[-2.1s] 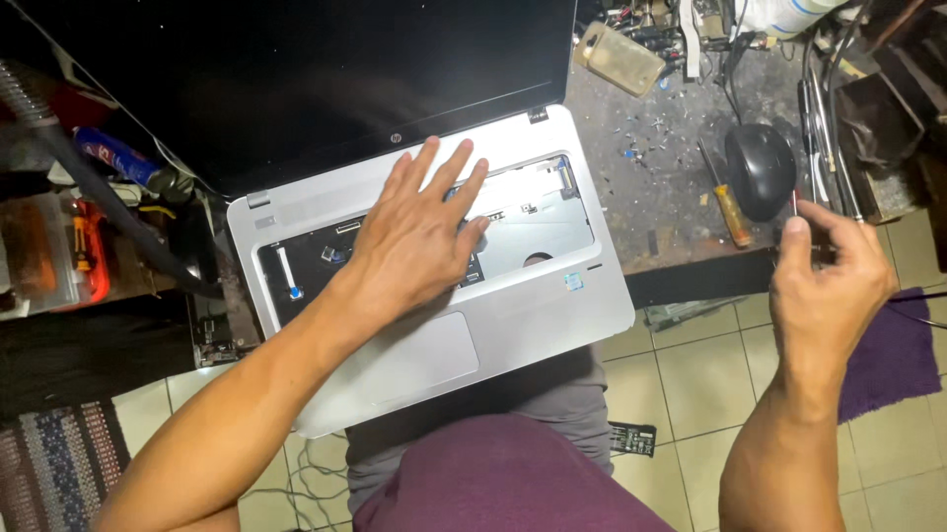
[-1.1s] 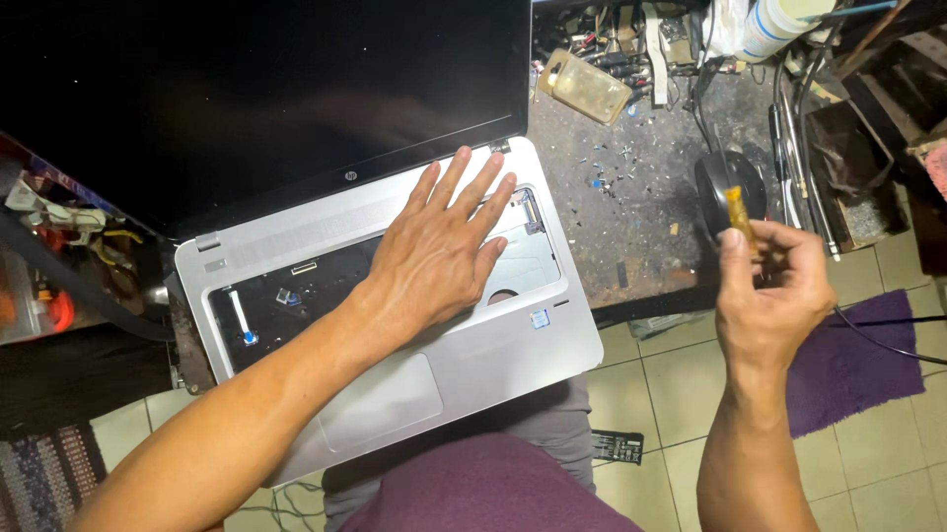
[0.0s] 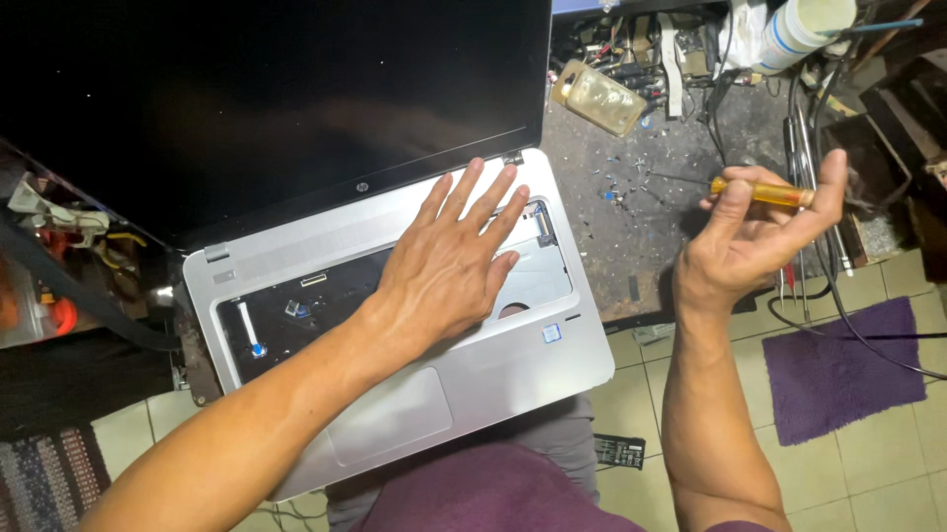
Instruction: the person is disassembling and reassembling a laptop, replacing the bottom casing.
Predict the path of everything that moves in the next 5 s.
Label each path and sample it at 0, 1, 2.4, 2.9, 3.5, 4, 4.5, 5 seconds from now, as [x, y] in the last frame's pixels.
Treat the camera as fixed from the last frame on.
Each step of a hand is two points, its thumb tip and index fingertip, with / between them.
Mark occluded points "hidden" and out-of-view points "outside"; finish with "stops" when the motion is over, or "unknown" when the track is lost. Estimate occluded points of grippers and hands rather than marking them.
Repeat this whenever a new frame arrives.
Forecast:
yellow-handled screwdriver: [740, 189] [717, 206] [624, 236] [604, 246] [599, 245] [596, 243] [584, 242] [576, 241]
left hand: [515, 257]/[524, 190] [526, 227]/[527, 189] [559, 244]/[556, 229] [529, 231]/[536, 193] [516, 218]/[525, 210] [520, 221]/[532, 211] [574, 242]/[587, 235] [572, 240]/[584, 239]
right hand: [746, 180]/[831, 161] [727, 193]/[801, 164] [621, 231]/[681, 193] [589, 238]/[629, 195] [589, 238]/[626, 193] [584, 236]/[618, 192] [568, 234]/[596, 191] [585, 236]/[588, 190]

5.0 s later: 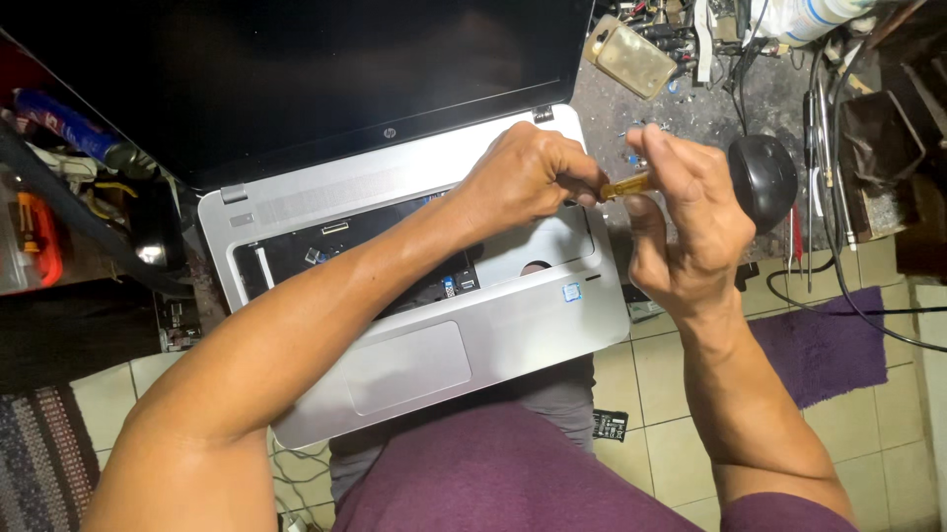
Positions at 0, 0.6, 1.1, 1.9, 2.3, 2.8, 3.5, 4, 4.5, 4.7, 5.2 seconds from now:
yellow-handled screwdriver: [621, 188] [623, 189] [627, 189] [620, 192] [619, 192] [620, 182] [645, 181] [705, 199] [715, 203] [723, 204] [747, 227]
left hand: [602, 197]/[616, 195] [599, 204]/[610, 196] [609, 197]/[617, 193] [578, 187]/[604, 155] [543, 228]/[547, 204] [540, 279]/[564, 220] [545, 276]/[567, 210] [565, 275]/[580, 198] [583, 215]/[589, 192] [612, 217]/[611, 185] [636, 229]/[618, 214]
right hand: [630, 185]/[642, 134] [639, 186]/[632, 140] [628, 184]/[633, 130] [647, 174]/[648, 121] [630, 182]/[638, 137] [606, 189]/[621, 137] [666, 173]/[707, 124] [709, 191]/[777, 167] [722, 190]/[792, 164] [732, 192]/[803, 165] [756, 216]/[841, 190]

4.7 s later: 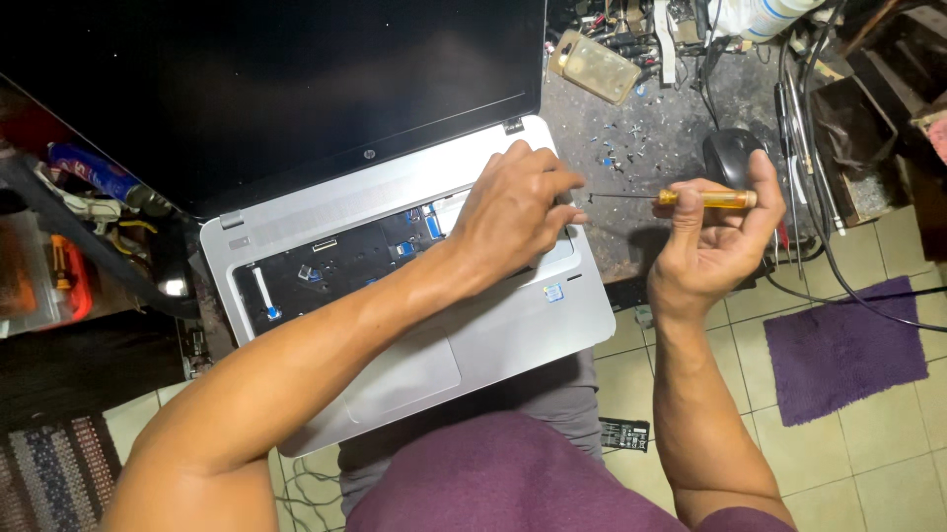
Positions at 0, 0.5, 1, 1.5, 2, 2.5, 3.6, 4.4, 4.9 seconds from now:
yellow-handled screwdriver: [687, 198] [710, 218] [711, 203] [685, 197] [701, 194] [697, 186] [715, 188] [562, 221] [461, 242]
left hand: [586, 219]/[583, 189] [610, 229]/[589, 216] [604, 193]/[594, 193] [597, 166]/[592, 170] [596, 180]/[597, 172] [599, 178]/[594, 176] [627, 181]/[624, 173] [483, 195]/[477, 204] [430, 221]/[419, 224]
right hand: [692, 185]/[758, 154] [716, 207]/[795, 175] [721, 195]/[809, 163] [687, 189]/[747, 156] [712, 187]/[774, 159] [706, 179]/[761, 159] [722, 179]/[786, 160] [572, 213]/[604, 177] [466, 232]/[491, 213]

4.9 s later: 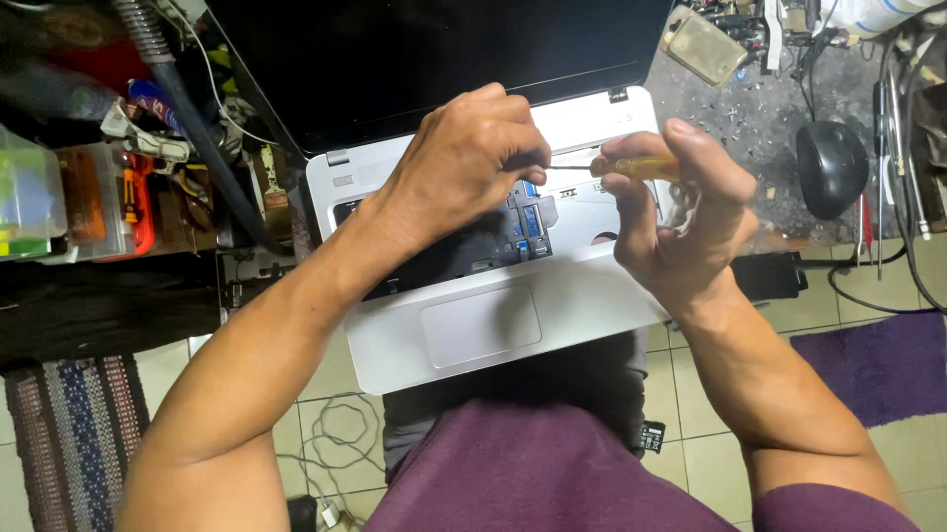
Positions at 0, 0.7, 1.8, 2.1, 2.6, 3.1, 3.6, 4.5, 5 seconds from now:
yellow-handled screwdriver: [621, 168] [561, 176] [531, 178] [533, 177] [530, 168] [531, 165] [535, 168] [535, 166] [526, 185]
left hand: [543, 167]/[536, 167] [495, 182]/[505, 148] [513, 196]/[519, 196] [534, 183]/[538, 186] [518, 186]/[529, 173] [539, 179]/[542, 94] [536, 178]/[500, 37] [506, 179]/[513, 50] [468, 208]/[480, 194]
right hand: [618, 164]/[675, 134] [559, 170]/[577, 139] [536, 176]/[525, 129] [533, 170]/[528, 131] [524, 166]/[512, 129] [538, 153]/[519, 115] [533, 159]/[509, 130] [545, 152]/[514, 128] [531, 173]/[505, 144]

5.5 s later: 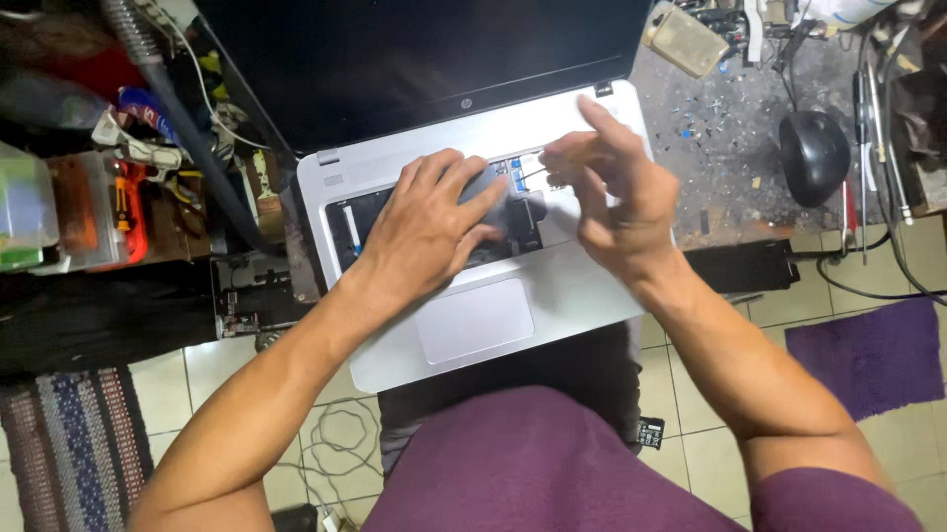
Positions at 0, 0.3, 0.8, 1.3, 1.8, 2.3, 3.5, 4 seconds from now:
yellow-handled screwdriver: [570, 160] [819, 158] [838, 158] [827, 156] [734, 154] [595, 151] [432, 193] [338, 248]
left hand: [493, 230]/[500, 184] [509, 234]/[509, 182] [513, 227]/[513, 187] [588, 195]/[591, 187] [643, 179]/[647, 172] [508, 176]/[504, 165] [385, 221]/[395, 171] [338, 247]/[342, 242]
right hand: [591, 162]/[593, 106] [821, 146]/[912, 131] [844, 147]/[929, 135] [836, 145]/[924, 127] [736, 152]/[811, 101] [598, 145]/[671, 84] [445, 186]/[431, 152] [359, 238]/[314, 217]

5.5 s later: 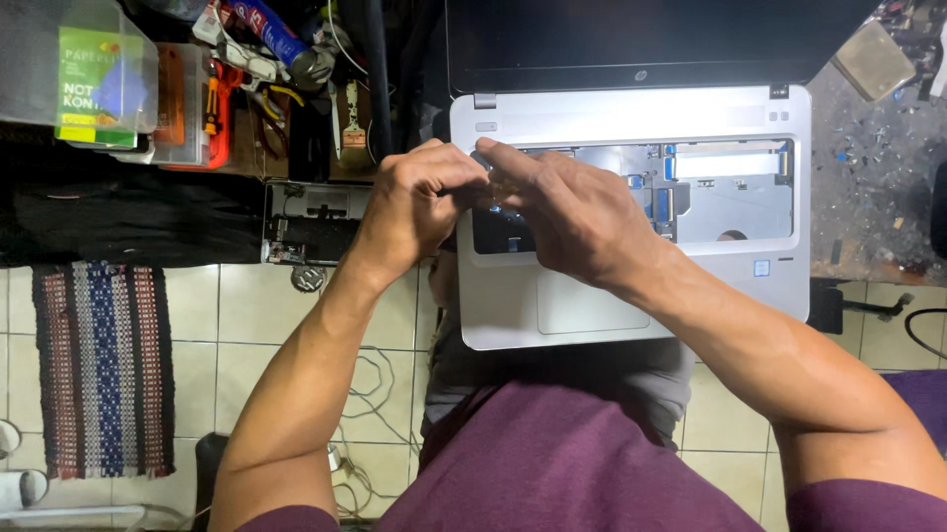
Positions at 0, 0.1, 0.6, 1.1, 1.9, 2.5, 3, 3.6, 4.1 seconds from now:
left hand: [491, 187]/[491, 192] [487, 184]/[490, 194] [507, 194]/[478, 205] [481, 188]/[488, 200] [468, 188]/[486, 199] [489, 177]/[496, 208] [480, 184]/[497, 200] [468, 191]/[474, 213] [493, 178]/[499, 198]
right hand: [520, 182]/[493, 149] [518, 182]/[490, 152] [474, 204]/[468, 150] [511, 187]/[512, 192] [494, 189]/[446, 152] [489, 196]/[459, 158] [487, 187]/[443, 153] [488, 193]/[442, 162] [496, 189]/[460, 150]

